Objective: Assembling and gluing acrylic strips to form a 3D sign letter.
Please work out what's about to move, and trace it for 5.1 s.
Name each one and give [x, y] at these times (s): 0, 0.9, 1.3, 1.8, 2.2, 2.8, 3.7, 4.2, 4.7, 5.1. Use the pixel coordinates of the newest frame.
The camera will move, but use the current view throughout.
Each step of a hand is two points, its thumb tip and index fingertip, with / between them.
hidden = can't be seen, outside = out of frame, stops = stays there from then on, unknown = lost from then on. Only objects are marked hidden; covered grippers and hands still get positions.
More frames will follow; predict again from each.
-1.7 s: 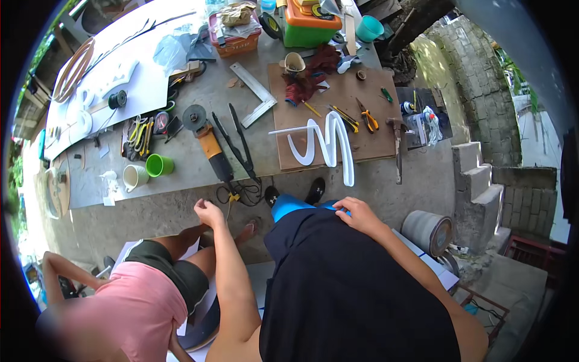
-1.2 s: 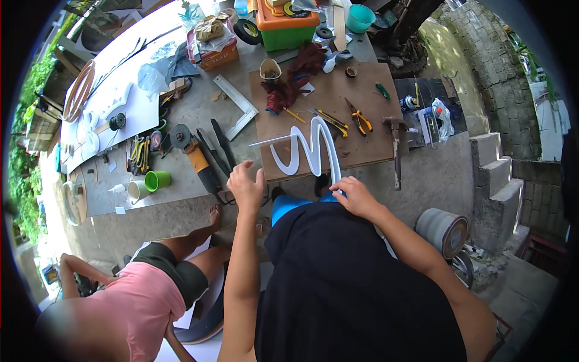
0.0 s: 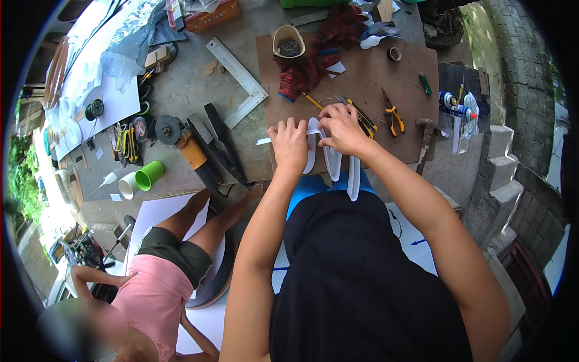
white acrylic letter M with side strip: [329, 154] [319, 148] [315, 137] [307, 144] [330, 143] [332, 141] stops
thin metal rod with wooden handle: [459, 113] [459, 113] [454, 120] [447, 113] [479, 106] [364, 159] [333, 149] stops
left hand: [306, 144]/[304, 127] [293, 148]/[286, 128] [281, 154]/[269, 138] [273, 162]/[262, 149] [287, 135]/[281, 117] [301, 125]/[301, 119] stops
right hand: [323, 144]/[322, 130] [441, 108]/[445, 105] [450, 130]/[457, 126] [447, 125]/[449, 124] [480, 114]/[475, 98] [358, 161]/[355, 155] [332, 152]/[330, 145] stops

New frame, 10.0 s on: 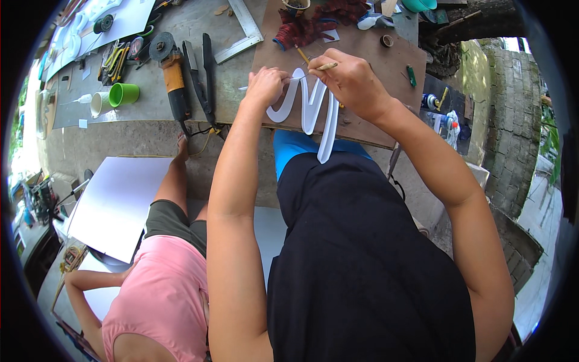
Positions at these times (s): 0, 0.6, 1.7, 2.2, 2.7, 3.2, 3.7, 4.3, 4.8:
white acrylic letter M with side strip: [310, 107] [311, 107] [309, 111] [308, 112] [306, 111] [306, 111] [304, 112] [300, 111] [293, 111]
thin metal rod with wooden handle: [317, 69] [318, 69] [409, 27] [433, 40] [462, 62] [478, 82] [498, 103] [485, 103] [448, 127]
left hand: [287, 81]/[287, 78] [287, 81]/[287, 79] [289, 91]/[288, 88] [288, 93]/[287, 90] [286, 96]/[285, 91] [286, 97]/[283, 93] [284, 97]/[282, 94] [282, 98]/[279, 95] [271, 99]/[270, 97]

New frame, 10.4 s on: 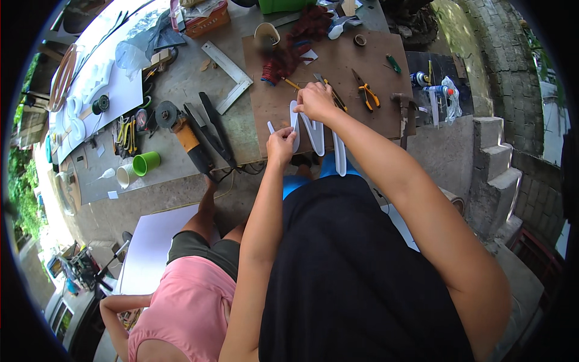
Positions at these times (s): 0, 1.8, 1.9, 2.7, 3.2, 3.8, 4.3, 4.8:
left hand: [294, 133]/[291, 129] [299, 131]/[295, 128] [298, 131]/[294, 128] [293, 132]/[290, 129] [291, 134]/[287, 132] [293, 138]/[290, 137] [295, 134]/[287, 127] [296, 115]/[290, 113]
right hand: [295, 111]/[301, 104] [301, 107]/[303, 102] [299, 109]/[302, 103] [299, 107]/[301, 104] [296, 112]/[298, 109] [296, 111]/[299, 107] [298, 100]/[299, 97] [317, 123]/[317, 113]

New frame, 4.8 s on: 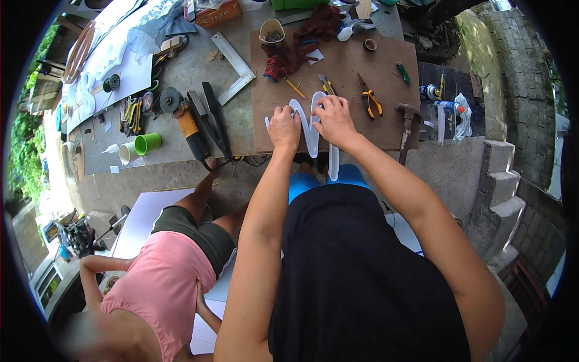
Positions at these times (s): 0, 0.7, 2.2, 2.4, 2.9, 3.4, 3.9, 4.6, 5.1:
left hand: [296, 114]/[291, 111] [252, 175]/[254, 169] [270, 189]/[273, 189] [270, 191]/[273, 190] [276, 189]/[278, 188] [281, 193]/[282, 193] [273, 183]/[276, 179] [287, 123]/[286, 121] [291, 124]/[290, 122]
right hand: [315, 124]/[316, 115] [347, 125]/[347, 120] [369, 147]/[368, 144] [368, 146]/[367, 144] [373, 152]/[372, 149] [372, 152]/[371, 148] [370, 153]/[369, 149] [360, 157]/[359, 153] [346, 152]/[345, 148]

